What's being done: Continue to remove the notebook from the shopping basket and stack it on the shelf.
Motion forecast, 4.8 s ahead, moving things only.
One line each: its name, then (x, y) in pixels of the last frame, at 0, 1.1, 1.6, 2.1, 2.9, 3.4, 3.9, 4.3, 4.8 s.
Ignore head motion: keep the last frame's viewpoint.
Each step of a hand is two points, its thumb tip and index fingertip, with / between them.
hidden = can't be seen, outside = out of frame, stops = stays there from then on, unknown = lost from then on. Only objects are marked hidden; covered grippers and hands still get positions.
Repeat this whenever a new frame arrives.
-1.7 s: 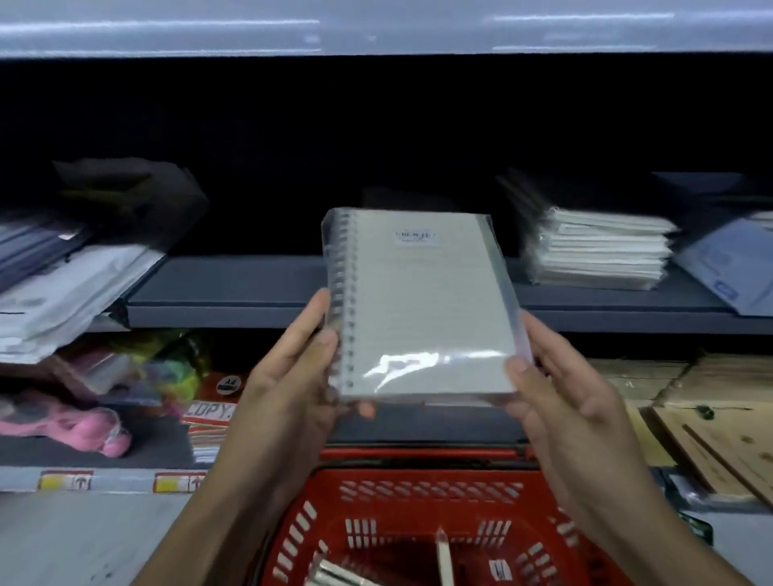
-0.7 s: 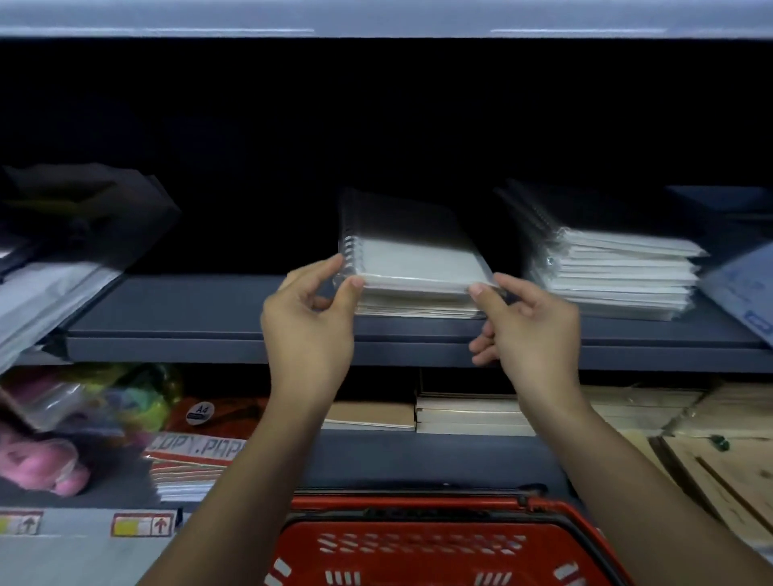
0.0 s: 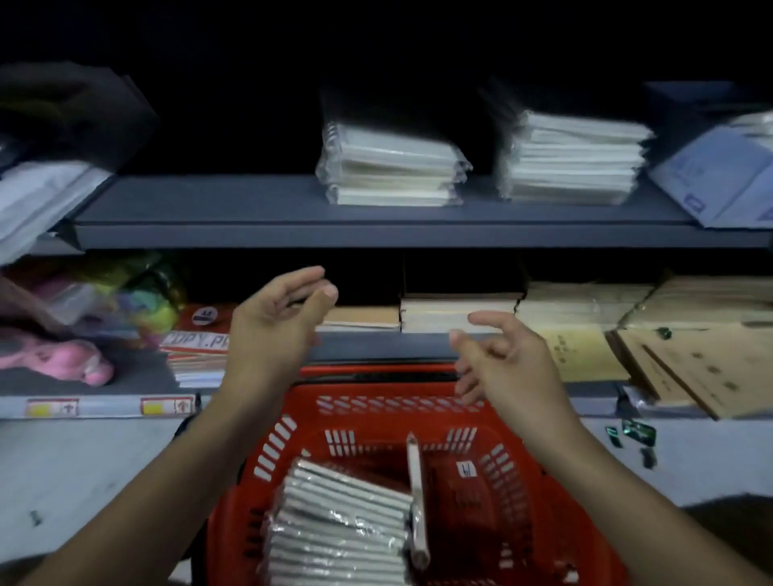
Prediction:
plastic-wrapped spiral notebook with barcode label: (417, 501) (463, 490) (468, 461) (431, 437) (382, 261) (381, 122) (388, 128) (386, 107) (402, 112)
left hand: (330, 287)/(325, 268) (381, 470)/(390, 458) (430, 500)/(442, 487) (346, 441)/(352, 390) (303, 319)/(301, 245) (342, 136)/(336, 98) (338, 163)/(321, 134) (335, 127)/(309, 107) (353, 183)/(332, 160)
right hand: (454, 328)/(465, 313) (503, 472)/(502, 464) (524, 483)/(507, 456) (506, 488)/(489, 431) (462, 351)/(481, 261) (441, 158)/(431, 130) (438, 181)/(465, 154) (420, 147)/(461, 128) (435, 188)/(480, 153)

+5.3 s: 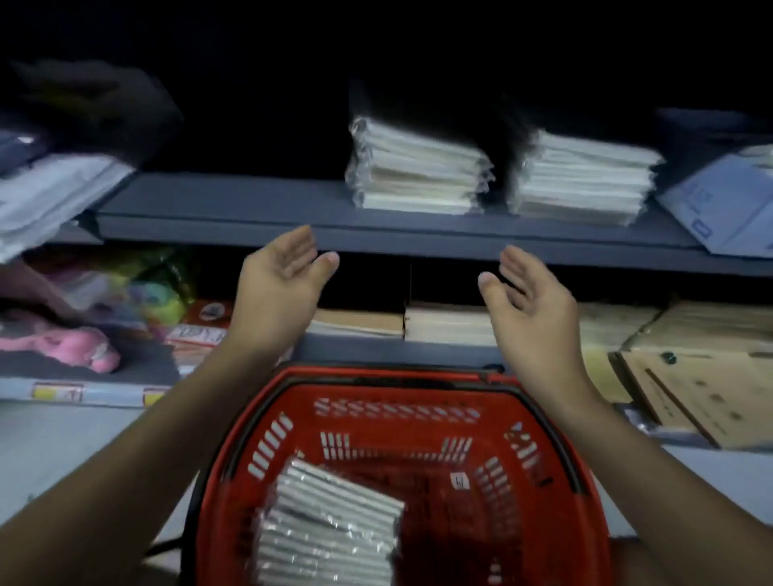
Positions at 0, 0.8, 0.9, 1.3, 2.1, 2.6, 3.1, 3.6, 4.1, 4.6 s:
plastic-wrapped white spiral notebook: (349, 483) (356, 494) (356, 496) (362, 507) (231, 317) (264, 208) (270, 190) (273, 176) stops
left hand: (332, 259)/(309, 229) (314, 465)/(317, 470) (312, 471)/(314, 486) (303, 490)/(307, 483) (90, 430)/(104, 356) (181, 238)/(174, 226) (212, 217)/(189, 200) (205, 206)/(184, 183) (293, 432)/(285, 425) (313, 467)/(306, 491)
right hand: (482, 277)/(502, 247) (371, 487)/(375, 498) (374, 495)/(375, 501) (400, 541)/(398, 521) (321, 409)/(322, 320) (301, 243)/(327, 219) (298, 230)/(326, 217) (305, 205)/(322, 208) (367, 456)/(375, 471) (371, 485)/(374, 505)

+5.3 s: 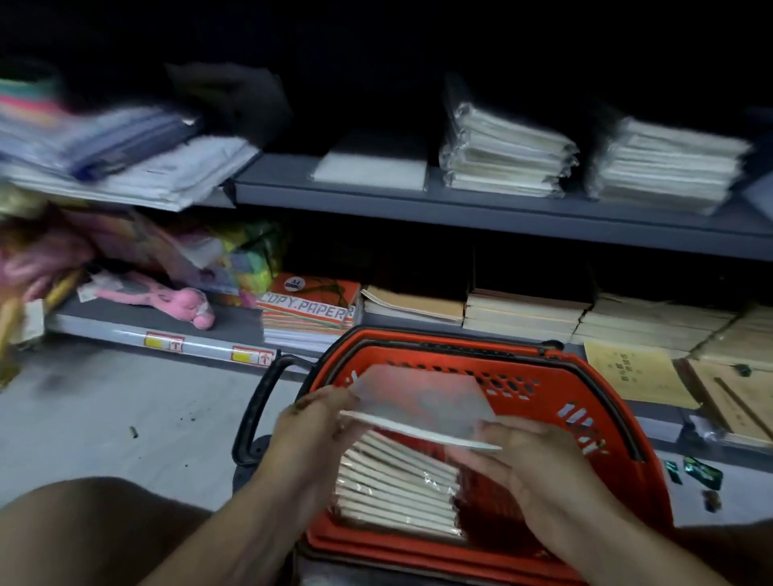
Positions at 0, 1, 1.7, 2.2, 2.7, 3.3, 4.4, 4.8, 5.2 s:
plastic-wrapped white spiral notebook: (420, 408) (358, 172) (368, 154) stops
plastic-wrapped white spiral notebook: (413, 452) (413, 452) (413, 452) (413, 452) (413, 452) (414, 448) (373, 314) (344, 242) (354, 168)
left hand: (366, 410)/(368, 404) (293, 178)/(288, 174) (321, 165)/(305, 170) (339, 177)/(317, 170) (378, 335)/(366, 322) (386, 415)/(380, 431) (271, 399)/(308, 341) (266, 304)/(293, 262) (288, 180)/(307, 173)
right hand: (473, 432)/(464, 425) (402, 183)/(412, 178) (399, 168)/(418, 171) (412, 185)/(427, 180) (446, 374)/(448, 369) (442, 450)/(444, 469) (463, 388)/(461, 325) (424, 283)/(422, 237) (406, 190)/(404, 171)

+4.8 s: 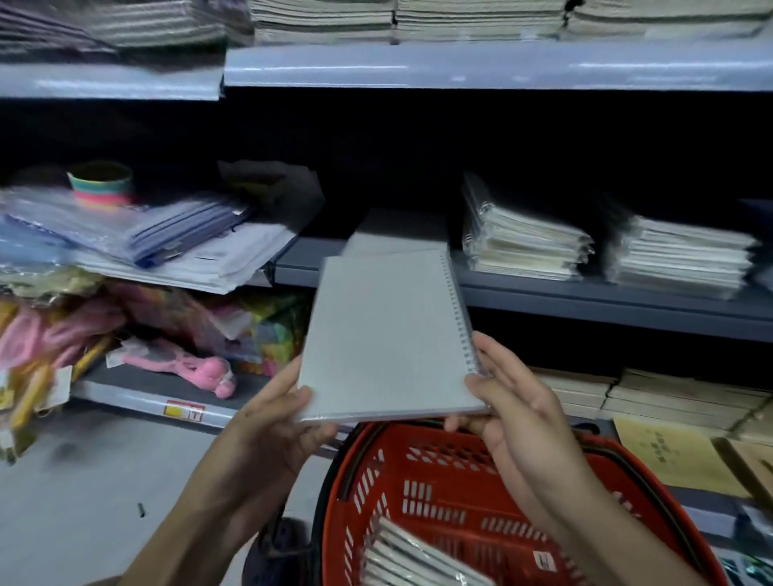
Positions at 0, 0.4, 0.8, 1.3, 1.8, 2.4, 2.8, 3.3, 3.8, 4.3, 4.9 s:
plastic-wrapped white spiral notebook: (389, 336) (389, 261) (390, 256) (400, 236) stops
plastic-wrapped white spiral notebook: (438, 551) (438, 551) (438, 551) (438, 551) (438, 551) (453, 557) (457, 560) (474, 569) (456, 440) (413, 357) (395, 266)
left hand: (316, 397)/(341, 354) (330, 270)/(345, 262) (341, 282)/(333, 263) (364, 249)/(343, 239) (391, 363)/(388, 360) (417, 509)/(399, 504) (404, 517)/(401, 544) (418, 560)/(413, 557) (382, 543)/(389, 468) (345, 430)/(354, 374) (335, 287)/(329, 272)
right hand: (465, 376)/(461, 331) (438, 280)/(437, 263) (433, 289)/(446, 278) (441, 254)/(458, 245) (503, 404)/(504, 396) (480, 545)/(488, 572) (486, 575)/(480, 579) outside/(541, 583) (567, 556)/(548, 483) (502, 451)/(497, 389) (445, 300)/(448, 283)

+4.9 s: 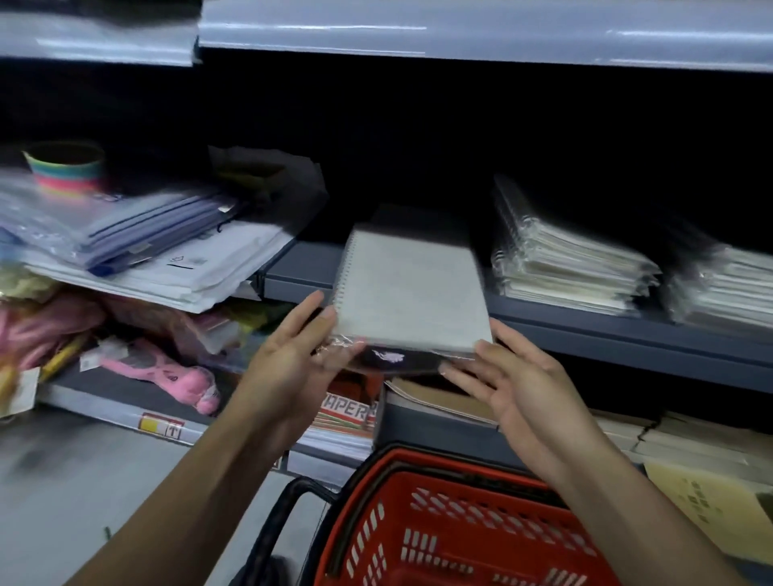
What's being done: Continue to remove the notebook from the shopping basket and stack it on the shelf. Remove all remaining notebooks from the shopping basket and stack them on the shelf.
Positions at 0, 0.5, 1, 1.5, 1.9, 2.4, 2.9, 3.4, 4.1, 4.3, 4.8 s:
plastic-wrapped white spiral notebook: (411, 290) (416, 268) (421, 241) (417, 251) (417, 251) (417, 251) (417, 251) (417, 251) hidden hidden hidden
plastic-wrapped white spiral notebook: outside outside outside outside outside outside outside outside (424, 357) (428, 277) (422, 277)
left hand: (335, 318)/(328, 294) (352, 298)/(337, 274) (370, 256)/(347, 244) (405, 355)/(391, 328) (405, 574)/(407, 583) outside outside outside (328, 469)/(355, 390) (343, 337)/(364, 292) (360, 324)/(343, 301)
right hand: (476, 343)/(477, 316) (461, 316)/(474, 308) (474, 257)/(486, 260) (541, 344)/(542, 329) outside outside outside outside (514, 469)/(513, 404) (497, 343)/(485, 310) (474, 339)/(492, 321)

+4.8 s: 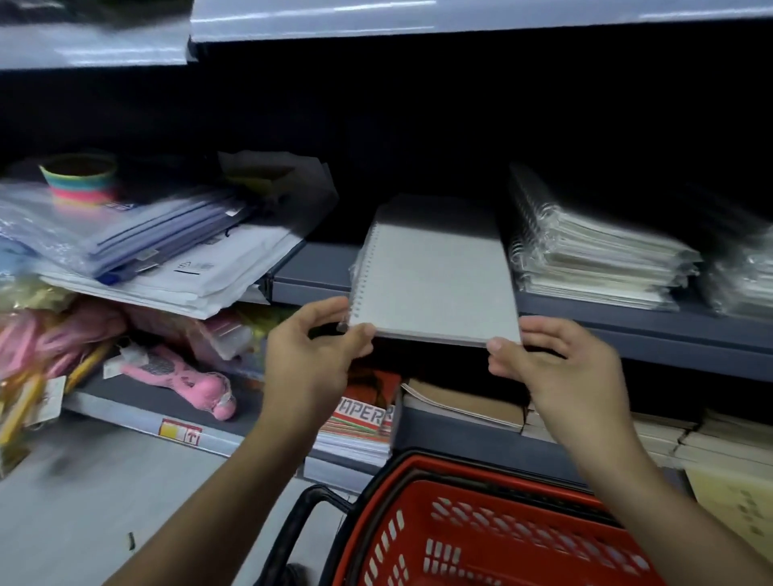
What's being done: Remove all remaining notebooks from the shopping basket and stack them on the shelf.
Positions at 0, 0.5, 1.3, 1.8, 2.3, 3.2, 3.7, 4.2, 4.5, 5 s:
plastic-wrapped white spiral notebook: (435, 274) (441, 231) (436, 243) (436, 243) (436, 243) (436, 243) hidden hidden hidden hidden
plastic-wrapped white spiral notebook: outside outside outside outside outside outside (434, 299) (430, 259) (433, 239) (434, 225)
left hand: (370, 327)/(351, 302) (377, 251)/(365, 244) (439, 546)/(423, 526) outside outside outside (332, 343)/(358, 306) (356, 314)/(340, 285) (369, 265)/(354, 258) (367, 266)/(362, 271)
right hand: (493, 340)/(513, 320) (493, 259)/(499, 279) outside outside outside outside (527, 358)/(511, 304) (501, 315)/(520, 301) (501, 268)/(511, 291) (522, 259)/(524, 301)

